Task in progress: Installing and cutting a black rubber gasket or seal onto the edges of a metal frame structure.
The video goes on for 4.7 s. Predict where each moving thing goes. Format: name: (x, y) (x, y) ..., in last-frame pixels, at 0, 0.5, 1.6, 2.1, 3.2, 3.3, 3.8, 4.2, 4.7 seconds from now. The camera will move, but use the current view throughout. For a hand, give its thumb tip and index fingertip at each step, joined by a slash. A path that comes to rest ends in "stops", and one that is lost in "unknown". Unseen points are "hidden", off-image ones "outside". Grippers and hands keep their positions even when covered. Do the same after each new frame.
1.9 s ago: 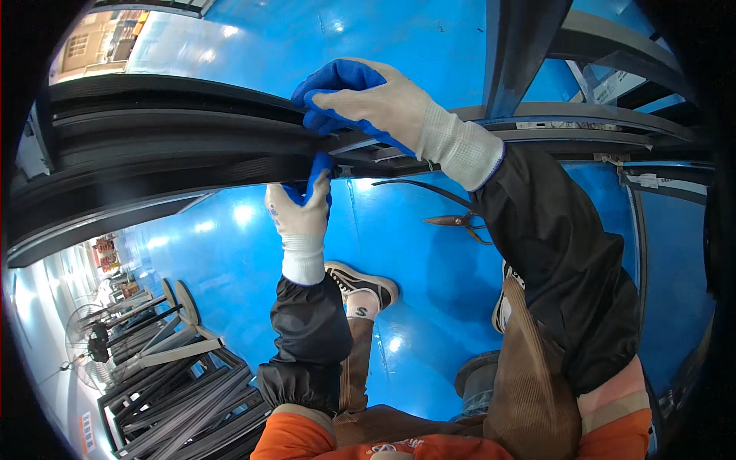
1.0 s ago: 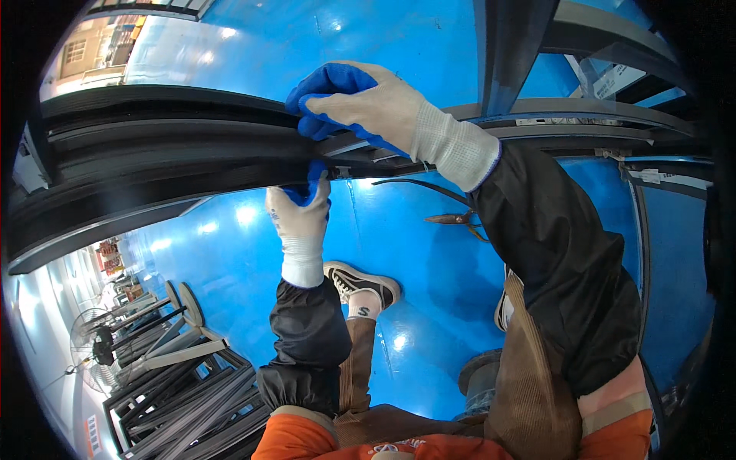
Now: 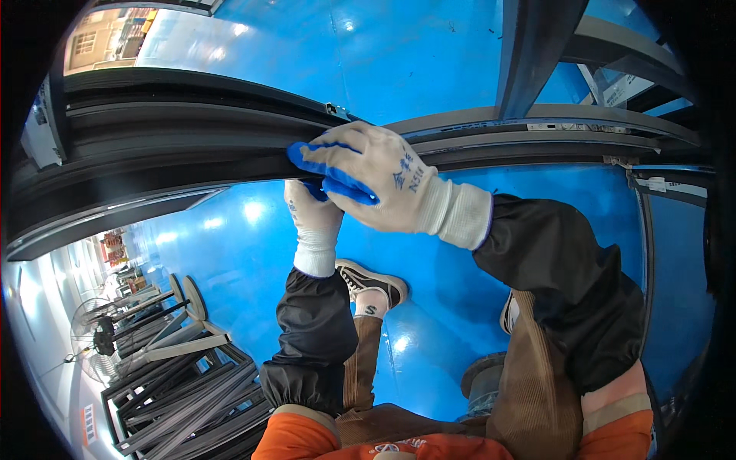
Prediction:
large metal scissors: (474, 221) (474, 221) (474, 221) (474, 221) (474, 221) (474, 221) (474, 221) (491, 217) (483, 211)
black rubber gasket strip: (454, 189) (454, 189) (454, 189) (454, 189) (454, 189) (454, 189) (454, 189) (454, 189) (509, 260)
left hand: (340, 171)/(314, 153) (322, 168)/(306, 158) (300, 163)/(270, 151) (285, 170)/(256, 160) (327, 170)/(308, 153) (341, 170)/(329, 157) (355, 181)/(335, 170) (456, 207)/(424, 218) (399, 235)/(402, 240)
right hand: (333, 188)/(308, 153) (344, 182)/(327, 152) (363, 138)/(353, 106) (379, 150)/(372, 120) (392, 153)/(378, 127) (400, 157)/(388, 136) (523, 244)/(531, 210) (499, 238)/(503, 211) (480, 233)/(473, 215)

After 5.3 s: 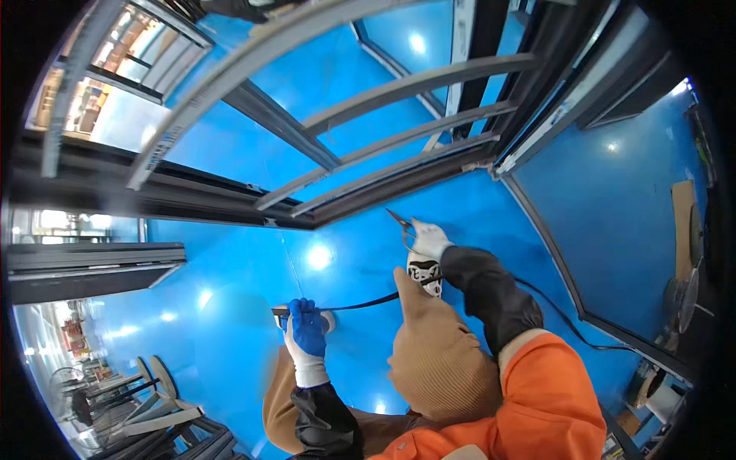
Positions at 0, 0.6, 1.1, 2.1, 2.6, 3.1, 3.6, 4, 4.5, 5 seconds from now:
large metal scissors: (404, 225) (540, 301) (501, 285) (490, 180) (491, 183) (477, 243) (414, 267) (265, 314) (269, 299) (244, 312)
black rubber gasket strip: (362, 305) (365, 356) (344, 336) (337, 320) (340, 314) (298, 348) (357, 341) (341, 336) (335, 348) (301, 367)
left hand: (306, 310)/(304, 303) (302, 270)/(294, 251) (256, 289)/(264, 276) (275, 294)/(286, 281) (282, 293)/(290, 281) (263, 280)/(268, 269) (289, 252)/(323, 226) (250, 260)/(259, 256) (249, 271)/(257, 261) (231, 284)/(238, 275)
right hand: (413, 235)/(412, 219) (525, 305)/(529, 289) (491, 286)/(501, 266) (487, 194)/(503, 181) (491, 192)/(505, 185) (460, 256)/(463, 248) (422, 275)/(420, 225) (324, 334)/(306, 287) (420, 220)/(423, 179) unknown

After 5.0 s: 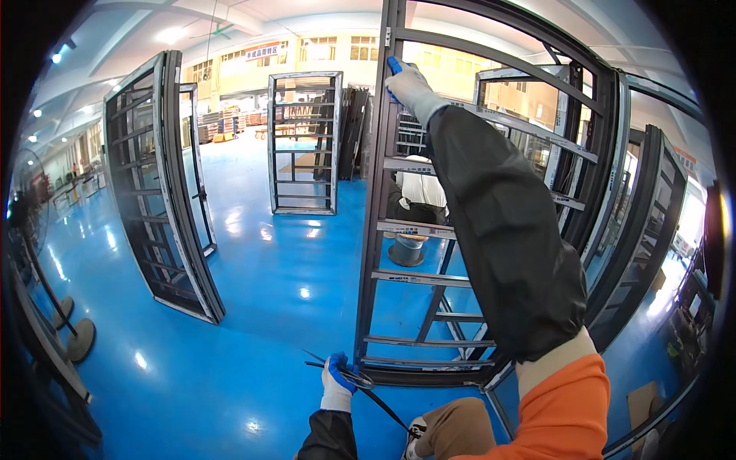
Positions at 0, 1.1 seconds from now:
left hand: (339, 352)/(346, 352) (330, 366)/(333, 369)

